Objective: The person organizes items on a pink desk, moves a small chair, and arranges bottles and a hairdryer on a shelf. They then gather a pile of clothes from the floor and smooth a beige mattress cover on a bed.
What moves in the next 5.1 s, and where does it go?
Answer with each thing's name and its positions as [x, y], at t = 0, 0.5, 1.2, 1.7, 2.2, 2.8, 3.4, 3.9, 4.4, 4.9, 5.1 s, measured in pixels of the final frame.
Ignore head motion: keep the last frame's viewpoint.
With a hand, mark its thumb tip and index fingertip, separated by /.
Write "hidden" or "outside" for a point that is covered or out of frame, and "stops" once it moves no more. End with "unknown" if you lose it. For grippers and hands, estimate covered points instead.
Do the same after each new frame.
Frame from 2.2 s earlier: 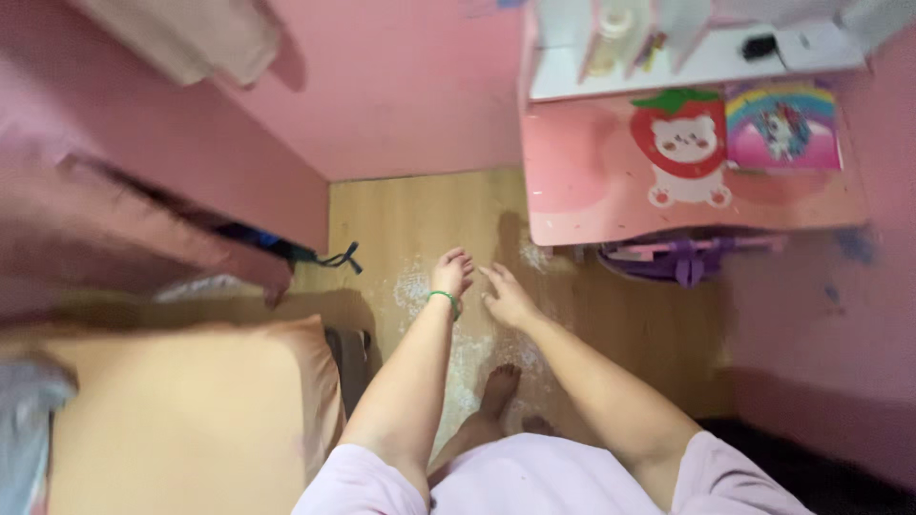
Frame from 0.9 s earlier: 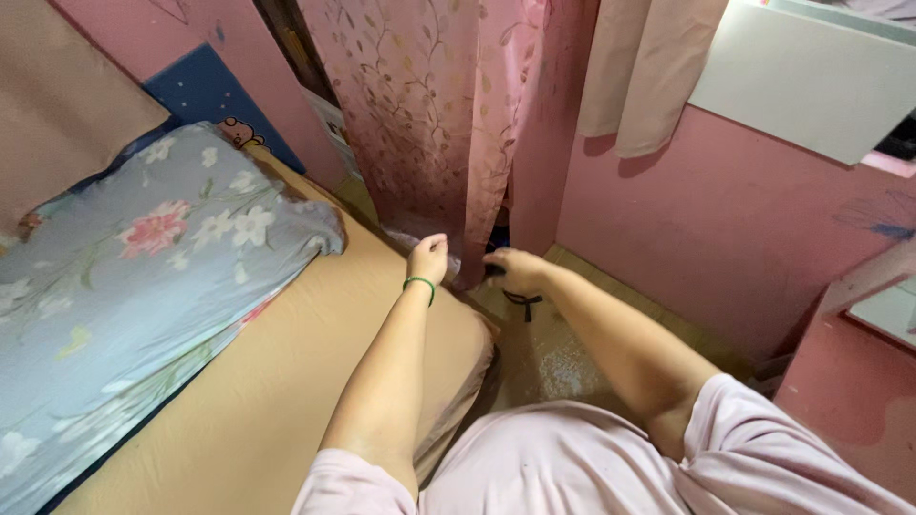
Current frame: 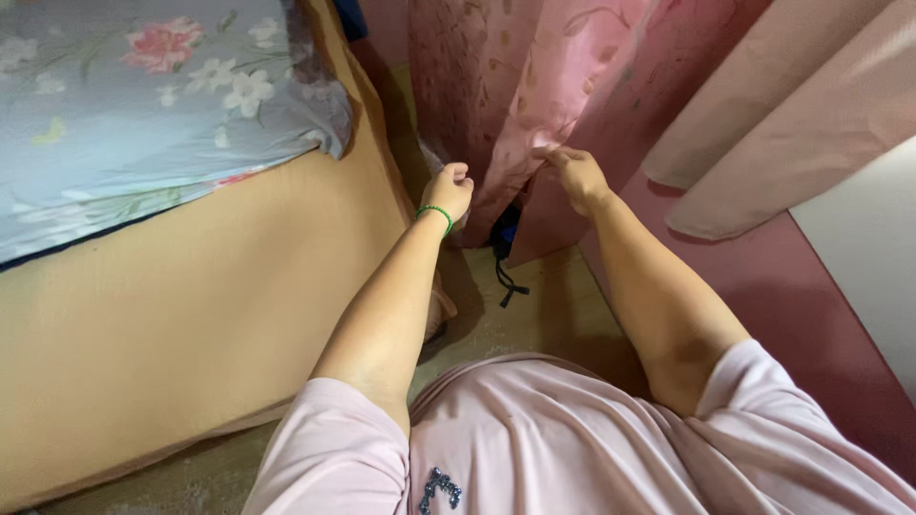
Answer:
pink leaf-patterned curtain: [508, 93] [516, 144] [542, 117] [515, 24] [503, 36] outside outside outside outside hidden hidden
left hand: [475, 176]/[466, 159] [562, 241]/[558, 228] [537, 200]/[528, 175] [555, 29]/outside outside outside outside [621, 229]/[644, 213] [655, 404]/[671, 393] outside outside
right hand: [546, 146]/[530, 146] [556, 196]/[549, 207] [572, 211]/[585, 201] [585, 83]/[574, 72] outside outside outside [610, 250]/[630, 216] [636, 432]/[657, 407] outside outside

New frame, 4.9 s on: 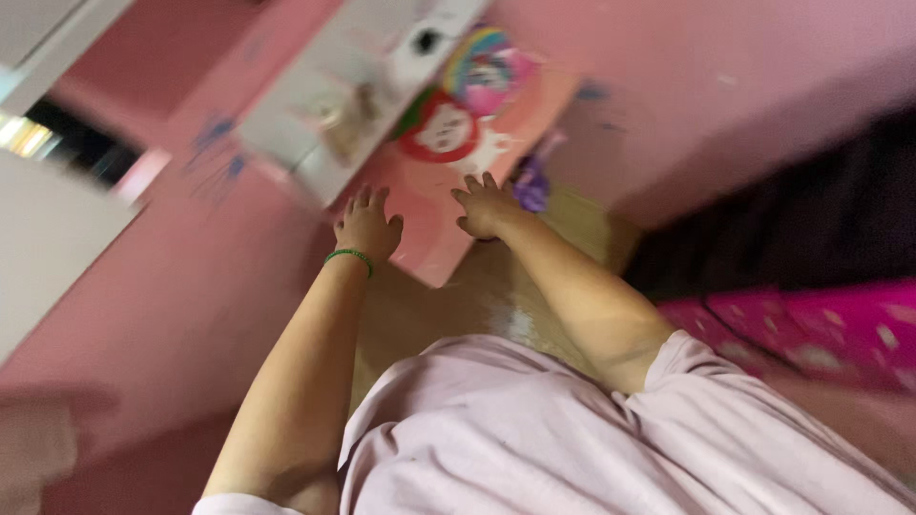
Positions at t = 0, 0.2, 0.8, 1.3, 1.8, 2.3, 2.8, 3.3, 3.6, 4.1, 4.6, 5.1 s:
left hand: [399, 220]/[385, 187] [500, 237]/[496, 214] [884, 420]/[886, 412] outside outside outside outside outside outside outside outside unknown
right hand: [461, 224]/[453, 190] [564, 262]/[566, 228] outside outside outside outside outside outside outside outside outside unknown

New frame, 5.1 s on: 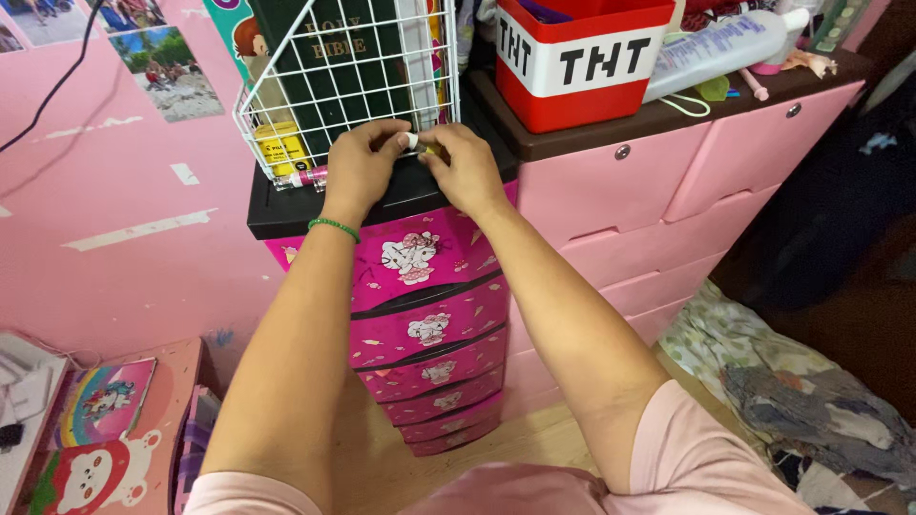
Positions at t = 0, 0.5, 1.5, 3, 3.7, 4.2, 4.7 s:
small white and magenta cosmetic tubes: [308, 177] [308, 177] [308, 177] outside [600, 37] [637, 67] outside
large white ethyl alcohol bottle: [719, 50] [719, 50] [719, 50] [719, 50] [652, 54] [697, 11] [764, 0]
left hand: [404, 138]/[403, 124] [413, 139]/[396, 91] [382, 127]/[370, 83] [518, 16]/outside [551, 86]/outside [630, 96]/[589, 63] [744, 34]/[726, 15]
right hand: [421, 157]/[422, 133] [427, 158]/[430, 109] [431, 146]/[418, 112] outside [659, 45]/[746, 38] outside outside

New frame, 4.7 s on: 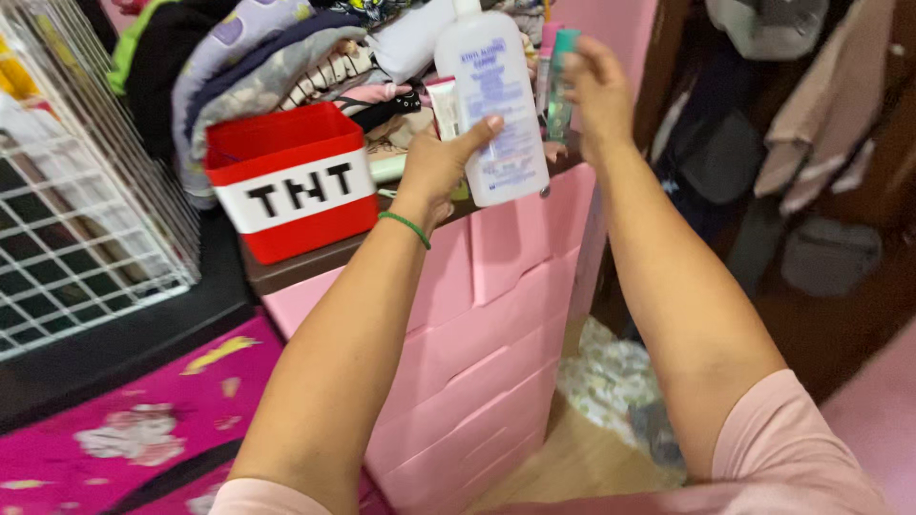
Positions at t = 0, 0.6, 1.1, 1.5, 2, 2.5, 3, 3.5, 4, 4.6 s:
small white and magenta cosmetic tubes: [444, 109] [509, 92] [531, 71] [579, 32] [555, 75] [537, 94] [526, 98] [428, 95] [398, 212] [508, 294]
large white ethyl alcohol bottle: [491, 107] [570, 77] [602, 52] [640, 42] [610, 83] [585, 98] [570, 99] [461, 77] [410, 172] hidden
clear green mist bottle: [560, 97] [603, 101] [593, 79] [606, 152] [626, 184] [633, 170] [608, 182] [608, 162] [566, 216] [566, 269]
teal bottle cap: [565, 44] [611, 40] [591, 39] hidden hidden hidden [614, 116] [513, 486] stops
left hand: [497, 129]/[491, 114] [546, 101]/[524, 90] [573, 87]/[551, 68] [611, 65]/[600, 59] [579, 98]/[577, 91] [563, 115]/[561, 106] [555, 115]/[554, 106] [464, 104]/[425, 92] [408, 207]/[366, 189] [520, 293]/[507, 281]
right hand: [569, 73]/[574, 52] [574, 57]/[589, 24] [557, 93]/[570, 64] [589, 100]/[572, 87] [593, 114]/[555, 116] [593, 115]/[589, 87] [572, 131]/[571, 120] [586, 140]/[577, 109] [547, 200]/[541, 160] [556, 271]/[554, 236]

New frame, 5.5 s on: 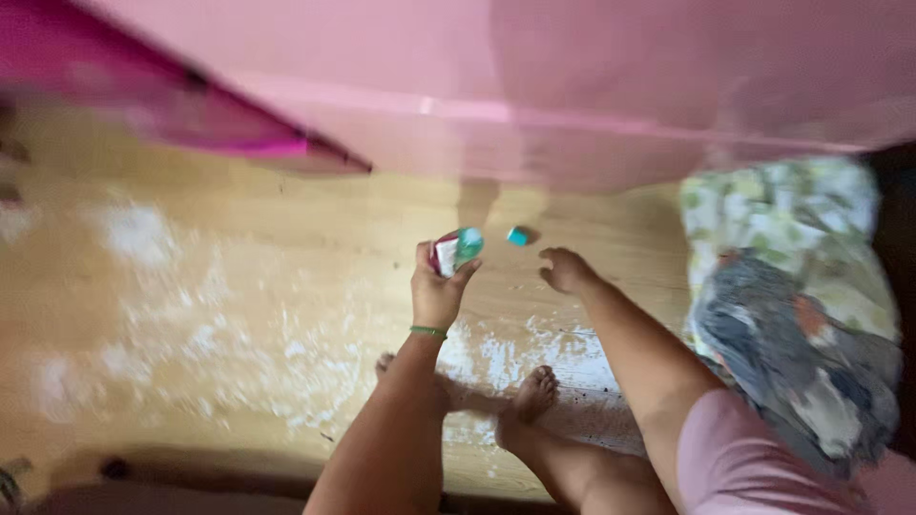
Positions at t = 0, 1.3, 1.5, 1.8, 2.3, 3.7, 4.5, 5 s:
small white and magenta cosmetic tubes: [445, 255] [510, 460] outside hidden hidden hidden hidden hidden
clear green mist bottle: [467, 246] [557, 464] outside hidden hidden hidden hidden hidden
teal bottle cap: [518, 236] [596, 329] [687, 321] outside hidden hidden hidden hidden
left hand: [478, 263]/[450, 248] [551, 502]/[528, 422] outside unknown
right hand: [541, 270]/[542, 253] outside/[637, 411] outside unknown

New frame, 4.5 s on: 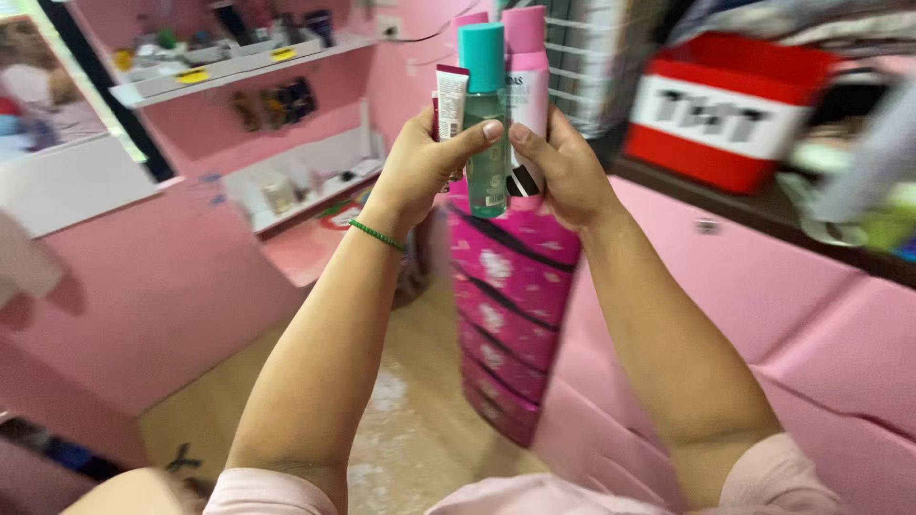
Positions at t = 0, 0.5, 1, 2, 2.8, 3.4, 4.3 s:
small white and magenta cosmetic tubes: [451, 103] [333, 74] outside outside outside outside [286, 13]
clear green mist bottle: [487, 150] [367, 105] [308, 23] outside outside outside outside
teal bottle cap: [481, 57] [347, 39] outside outside outside hidden hidden
pink and white spray can: [467, 72] [319, 30] outside outside outside stops
pink and white spray can: [527, 112] [398, 82] [332, 10] outside outside outside outside
left hand: [498, 127]/[487, 123] [364, 82]/[364, 83] [308, 3]/[302, 6] outside outside outside [260, 20]/outside
right hand: [518, 125]/[510, 96] [381, 82]/[377, 71] [321, 14]/outside outside outside outside [282, 3]/outside

